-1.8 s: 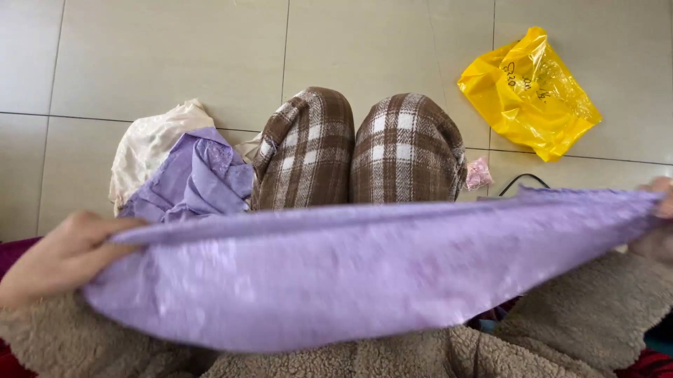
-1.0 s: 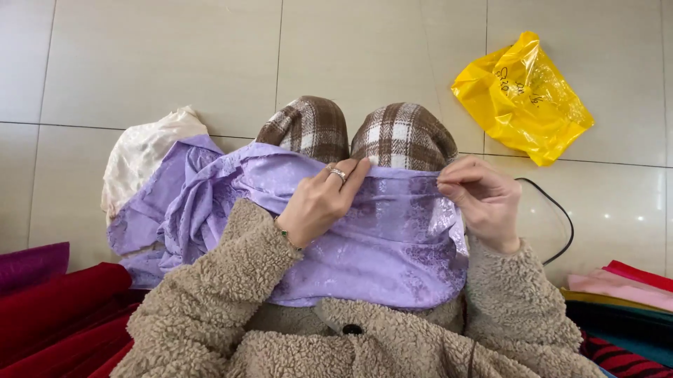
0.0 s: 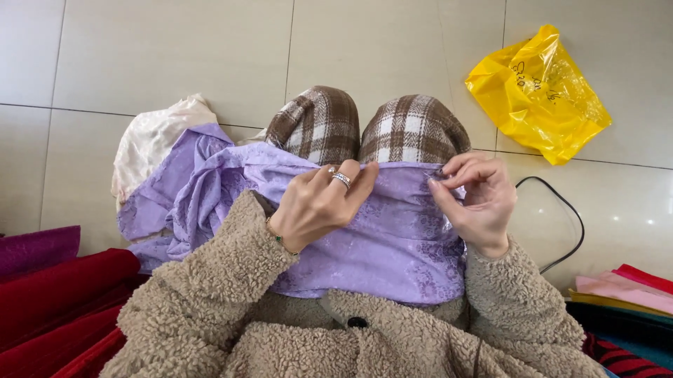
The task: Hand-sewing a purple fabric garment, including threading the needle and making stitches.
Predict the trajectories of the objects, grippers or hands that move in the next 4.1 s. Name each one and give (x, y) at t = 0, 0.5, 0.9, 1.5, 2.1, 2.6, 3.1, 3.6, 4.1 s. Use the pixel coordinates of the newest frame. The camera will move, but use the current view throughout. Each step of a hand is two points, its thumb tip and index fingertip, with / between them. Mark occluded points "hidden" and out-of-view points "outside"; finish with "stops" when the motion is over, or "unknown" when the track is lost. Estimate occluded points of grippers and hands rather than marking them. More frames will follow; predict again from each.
purple satin garment: (352, 236) (352, 233) (350, 231) (353, 235) (352, 236) (366, 249) (367, 242) (353, 234) (348, 237)
sewing needle with thread: (437, 176) (440, 167) hidden hidden hidden hidden (461, 183) (457, 169) (454, 168)
left hand: (359, 161)/(365, 159) (368, 162)/(375, 157) (382, 161)/(368, 159) (377, 174)/(374, 172) (369, 165)/(363, 163) (394, 188)/(394, 189) (384, 182)/(399, 157) (377, 150)/(387, 140) (382, 148)/(391, 146)
right hand: (427, 179)/(463, 182) (441, 175)/(444, 167) (442, 167)/(437, 164) (418, 164)/(417, 166) (404, 168)/(409, 168) (425, 174)/(429, 178) (475, 198)/(492, 201) (464, 173)/(480, 182) (460, 172)/(480, 182)

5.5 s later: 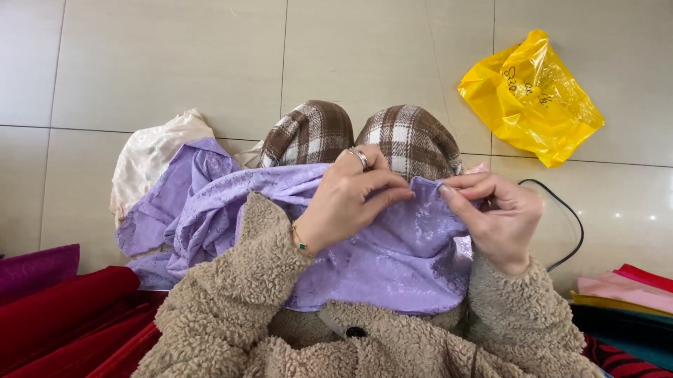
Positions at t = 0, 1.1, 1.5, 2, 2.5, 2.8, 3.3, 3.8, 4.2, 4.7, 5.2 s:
purple satin garment: (368, 252) (357, 244) (352, 244) (352, 239) (367, 263) (363, 258) (365, 259) (365, 262) (363, 261) (360, 263) (361, 255)
sewing needle with thread: hidden (444, 174) (451, 175) (449, 173) hidden hidden hidden (419, 201) (419, 203) (403, 195) (427, 242)
left hand: (409, 193)/(405, 188) (367, 159)/(378, 150) (379, 153)/(386, 150) (395, 158)/(388, 153) (411, 196)/(408, 192) (393, 196)/(392, 195) (400, 203)/(397, 199) (390, 208)/(392, 206) (393, 210)/(395, 207) (399, 204)/(397, 200) (395, 206)/(395, 183)
right hand: (436, 192)/(455, 204) (455, 179)/(470, 187) (461, 177)/(476, 186) (458, 175)/(474, 182) (426, 186)/(441, 200) (449, 196)/(466, 209) (429, 201)/(445, 211) (438, 202)/(456, 213) (439, 205)/(457, 213) (412, 210)/(404, 197) (435, 244)/(440, 245)

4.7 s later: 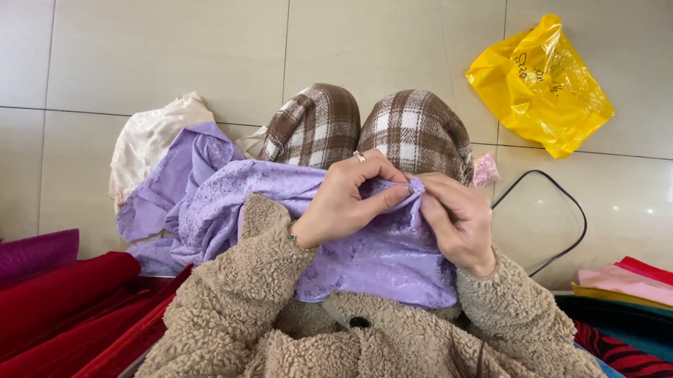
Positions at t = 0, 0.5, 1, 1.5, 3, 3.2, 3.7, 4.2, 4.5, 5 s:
purple satin garment: (363, 252) (364, 244) (361, 237) (363, 242) (354, 239) stops
sewing needle with thread: (408, 184) (432, 231) hidden hidden (430, 177) (432, 178) (437, 180) hidden hidden hidden
left hand: (405, 193)/(403, 188) (400, 195)/(400, 171) (368, 186)/(378, 176) (377, 192)/(385, 188) (346, 166)/(358, 157) (351, 167)/(358, 157) (359, 158)/(367, 159) (385, 161)/(375, 152) (377, 168)/(370, 166) (376, 166)/(370, 163)
right hand: (417, 198)/(409, 185) (440, 233)/(445, 235) unknown

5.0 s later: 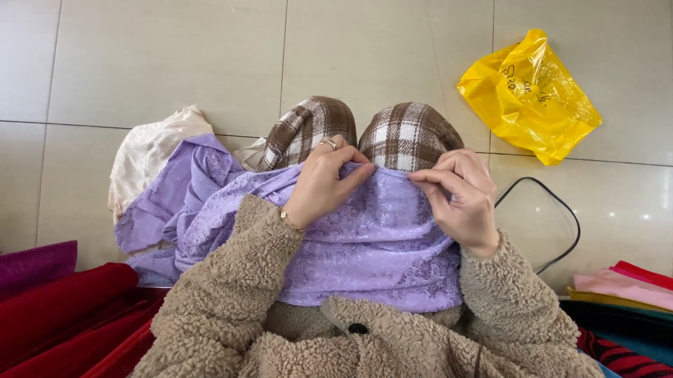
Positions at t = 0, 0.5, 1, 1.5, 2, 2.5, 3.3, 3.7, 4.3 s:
purple satin garment: (352, 239) (372, 248) (373, 254) (372, 256) (354, 244) (393, 278) (392, 252) (400, 259) (377, 244)
left hand: (372, 169)/(366, 166) (392, 188)/(391, 186) (392, 205)/(393, 201) (390, 209)/(392, 210) (304, 182)/(323, 171) (388, 293)/(370, 315) (392, 185)/(416, 161) (388, 195)/(419, 182) (371, 166)/(393, 152)
right hand: (415, 172)/(413, 175) (411, 174)/(413, 177) (425, 206)/(446, 216) (429, 210)/(450, 216) (470, 221)/(488, 225) (570, 203)/(570, 196) (503, 196)/(514, 198) (496, 207)/(513, 212) (464, 179)/(481, 188)

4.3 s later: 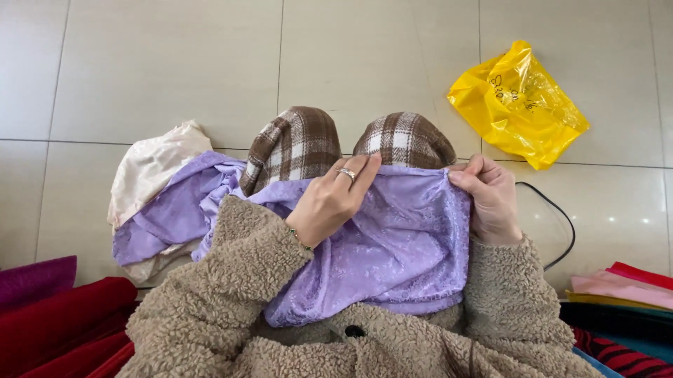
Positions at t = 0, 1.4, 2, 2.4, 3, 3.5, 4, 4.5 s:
purple satin garment: (368, 242) (363, 240) (364, 242) (365, 238) (357, 262) (358, 259) (359, 264) (363, 247)
sewing needle with thread: hidden hidden hidden hidden hidden (430, 197) (429, 205) (447, 175)
left hand: (359, 163)/(380, 149) (364, 159)/(376, 156) (388, 165)/(378, 160) (391, 159)/(389, 152) (384, 203)/(384, 201) (391, 209)/(391, 206) (390, 215)/(390, 212) (353, 181)/(377, 170)
right hand: (452, 175)/(469, 182) (462, 169)/(482, 175) (467, 176)/(487, 183) (456, 182)/(475, 198) (460, 208)/(482, 210) (440, 203)/(462, 212) (446, 205)/(467, 212) (458, 175)/(473, 183)

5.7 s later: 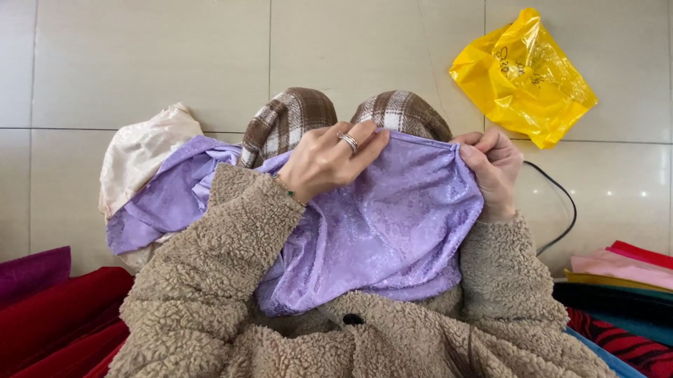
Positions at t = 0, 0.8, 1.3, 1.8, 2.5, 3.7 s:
purple satin garment: (363, 220) (370, 235) (366, 244) (367, 248) (365, 247) (362, 252)
sewing needle with thread: (455, 148) (443, 166) (434, 181) (411, 182) (399, 186) hidden
left hand: (369, 133)/(380, 130) (405, 175)/(406, 167) (390, 188)/(390, 186) (396, 198)/(400, 194) (391, 193)/(393, 193) (386, 199)/(395, 189)
right hand: (462, 148)/(481, 155) (440, 164)/(458, 173) (452, 180)/(473, 188) (422, 187)/(440, 193) (417, 191)/(406, 182) (434, 318)/(454, 326)

